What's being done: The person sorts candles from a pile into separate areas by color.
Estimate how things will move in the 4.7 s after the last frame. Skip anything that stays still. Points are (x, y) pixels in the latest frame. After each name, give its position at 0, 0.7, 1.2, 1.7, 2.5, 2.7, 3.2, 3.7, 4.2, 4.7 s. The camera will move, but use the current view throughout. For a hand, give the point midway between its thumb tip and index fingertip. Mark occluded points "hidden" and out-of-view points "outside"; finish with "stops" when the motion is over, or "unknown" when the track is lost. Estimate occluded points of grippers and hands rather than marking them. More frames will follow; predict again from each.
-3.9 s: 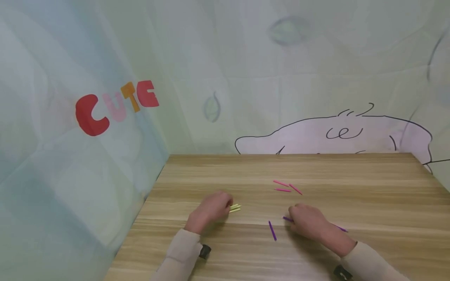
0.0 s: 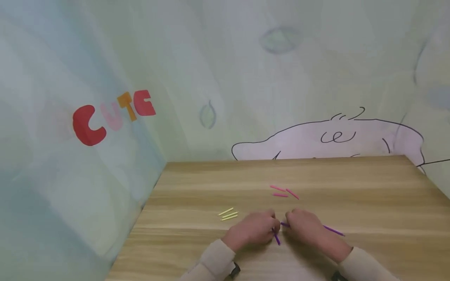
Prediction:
purple candle: (286, 225) (287, 226) (287, 226) (287, 226) (289, 226) (291, 226) (298, 226) (306, 226) (313, 225) (316, 222)
right hand: (280, 225) (280, 226) (282, 226) (282, 225) (284, 227) (286, 226) (293, 227) (301, 228) (307, 226) (310, 224)

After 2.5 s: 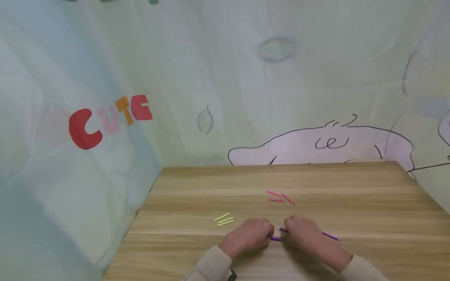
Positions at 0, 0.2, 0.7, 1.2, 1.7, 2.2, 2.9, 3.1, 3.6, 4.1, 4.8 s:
purple candle: (285, 230) (287, 231) (293, 230) (302, 231) (308, 229) (311, 227) (316, 226) (317, 226) (321, 226) (323, 227) (325, 226)
right hand: (280, 231) (282, 231) (289, 231) (296, 233) (303, 231) (306, 229) (311, 229) (312, 229) (314, 229) (313, 228) (319, 228)

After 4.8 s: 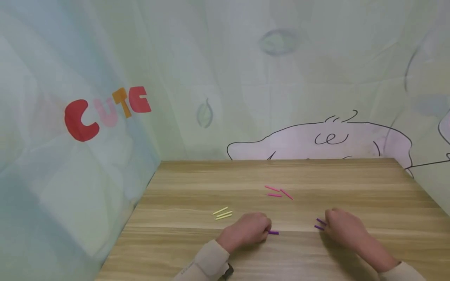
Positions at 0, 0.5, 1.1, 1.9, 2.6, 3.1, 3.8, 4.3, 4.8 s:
purple candle: (271, 233) (271, 232) (271, 232) (272, 232) (275, 229) (275, 230) (276, 227) (277, 227) (283, 227)
right hand: (316, 223) (307, 223) (294, 224) (274, 231) (271, 230) (269, 228) (274, 227) stops

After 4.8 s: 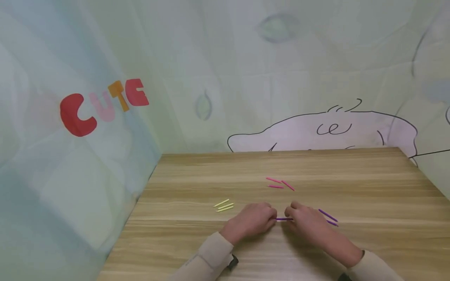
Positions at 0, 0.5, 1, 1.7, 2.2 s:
purple candle: (284, 219) (286, 219) (292, 218) (300, 217) (309, 214)
left hand: (264, 219) (268, 219) (274, 215) (276, 216) (271, 216)
right hand: (277, 218) (281, 220) (287, 220) (294, 220) (301, 215)

